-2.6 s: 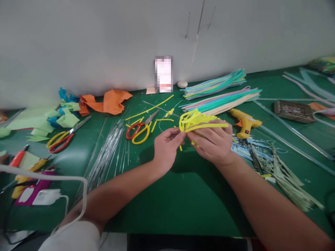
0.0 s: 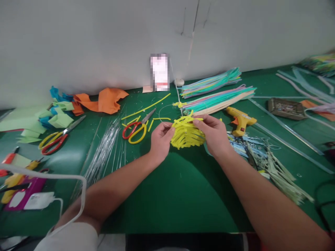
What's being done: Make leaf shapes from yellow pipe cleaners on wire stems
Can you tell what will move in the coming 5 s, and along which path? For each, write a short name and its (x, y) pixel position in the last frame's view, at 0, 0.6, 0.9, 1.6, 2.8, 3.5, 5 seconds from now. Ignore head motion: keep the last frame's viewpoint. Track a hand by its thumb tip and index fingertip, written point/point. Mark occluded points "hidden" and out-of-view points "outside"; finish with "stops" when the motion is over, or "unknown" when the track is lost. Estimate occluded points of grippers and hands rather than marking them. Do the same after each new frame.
yellow pipe cleaner leaf on wire stem: (186, 132) (183, 132) (183, 134) (183, 134) (181, 136) (180, 136) (183, 132)
right hand: (193, 121)/(194, 120) (188, 128)/(186, 126) (188, 128)/(186, 128) (195, 133)/(196, 132) (184, 131)/(180, 128) (186, 132)/(179, 130) (183, 137)/(176, 136)

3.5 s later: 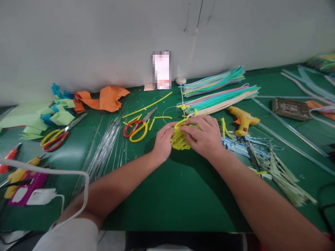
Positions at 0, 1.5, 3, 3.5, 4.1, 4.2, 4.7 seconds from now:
left hand: (174, 129)/(180, 125) (181, 131)/(179, 126) (176, 124)/(174, 122) stops
right hand: (187, 131)/(180, 129) (185, 136)/(178, 135) (194, 121)/(193, 123) (201, 116)/(198, 123) (193, 121)/(194, 122) (193, 122)/(196, 122) (194, 121)/(186, 125)

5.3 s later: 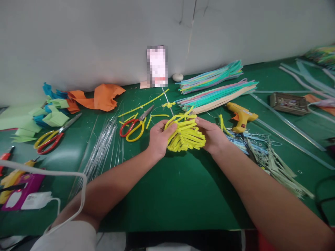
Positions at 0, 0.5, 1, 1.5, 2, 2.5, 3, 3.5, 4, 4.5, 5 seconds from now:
yellow pipe cleaner leaf on wire stem: (185, 133) (181, 131) (180, 130) (181, 130) (182, 133) (180, 121) (175, 114) (175, 104) (173, 105) (176, 108) (178, 107)
left hand: (176, 124)/(174, 125) (175, 124)/(172, 126) (176, 124)/(172, 125) (176, 125)/(172, 125) (175, 124)/(173, 125) (173, 121)/(169, 117) (169, 121)/(173, 120) (161, 114)/(151, 100) (176, 122)/(172, 117) (179, 126)/(176, 119) (180, 126)/(177, 117)
right hand: (192, 120)/(186, 120) (191, 118)/(192, 119) (187, 120)/(189, 117) (189, 120)/(192, 119) (187, 121)/(191, 125) (207, 113)/(199, 113) (196, 110)/(183, 120) (187, 122)/(190, 121) (183, 125)/(184, 121) (197, 115)/(195, 123) (199, 115)/(198, 118)

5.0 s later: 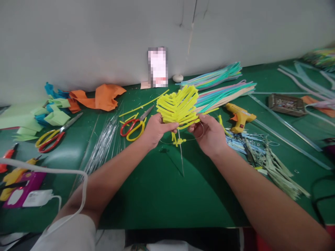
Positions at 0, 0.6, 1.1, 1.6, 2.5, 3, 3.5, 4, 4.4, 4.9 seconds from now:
yellow pipe cleaner leaf on wire stem: (177, 107) (178, 107) (177, 106) (177, 106) (179, 106) (184, 109) (187, 109) (188, 108) (180, 114) (186, 118)
left hand: (180, 126)/(177, 117) (182, 126)/(177, 117) (181, 125)/(177, 117) (182, 124)/(177, 117) (178, 117)/(177, 116) (178, 118)/(176, 120) (175, 119)/(174, 115) (173, 116)/(176, 115) (186, 128)/(181, 125) (195, 135)/(176, 114)
right hand: (198, 115)/(197, 119) (199, 115)/(200, 121) (197, 115)/(200, 122) (196, 116)/(195, 115) (194, 115)/(194, 115) (186, 121)/(186, 119) (188, 119)/(189, 119) (192, 119)/(189, 119) (185, 125)/(183, 130) (182, 128)/(176, 131)

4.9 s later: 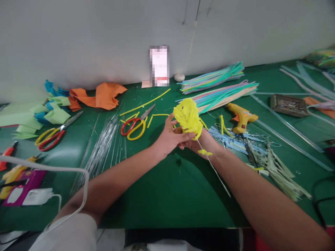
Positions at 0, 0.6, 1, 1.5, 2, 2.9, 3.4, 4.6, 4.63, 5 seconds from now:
yellow pipe cleaner leaf on wire stem: (188, 117) (183, 111) (181, 112) (181, 110) (185, 107) (180, 108) (179, 108) (187, 107) (182, 108) (156, 109)
left hand: (197, 135)/(178, 113) (185, 123)/(176, 110) (184, 126)/(175, 110) (184, 123)/(180, 116) (180, 122)/(178, 118) (183, 125)/(181, 126) (182, 124)/(181, 124) (186, 126)/(186, 122) (187, 127)/(186, 123) (186, 131)/(187, 128)
right hand: (184, 127)/(177, 130) (185, 127)/(185, 128) (188, 119)/(188, 123) (190, 117)/(190, 123) (196, 115)/(194, 120) (193, 118)/(188, 122) (191, 119)/(186, 123) (199, 116)/(194, 111) (198, 116)/(193, 112) (188, 123)/(184, 122)

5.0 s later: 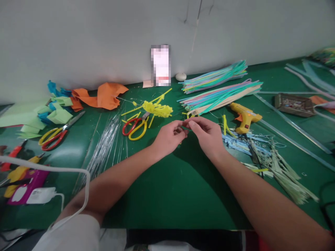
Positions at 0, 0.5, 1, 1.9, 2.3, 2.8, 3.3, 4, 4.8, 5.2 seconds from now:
yellow pipe cleaner leaf on wire stem: (157, 109) (149, 121) (153, 120) (194, 107) (186, 122) (180, 119) (181, 124) stops
left hand: (187, 131)/(189, 128) (138, 116)/(139, 109) (144, 116)/(147, 111) (171, 112)/(170, 102) (180, 123)/(180, 121) (183, 125)/(182, 116) (184, 131)/(184, 119) (185, 132)/(186, 123) (188, 132)/(186, 119) (188, 133)/(186, 118)
right hand: (190, 123)/(186, 122) (189, 124)/(184, 124) (188, 126)/(183, 125) (197, 120)/(194, 118) (198, 118)/(195, 123) (199, 119)/(199, 113) (197, 121)/(194, 117) (199, 119)/(196, 118) (196, 116)/(198, 115) (195, 117)/(196, 119)

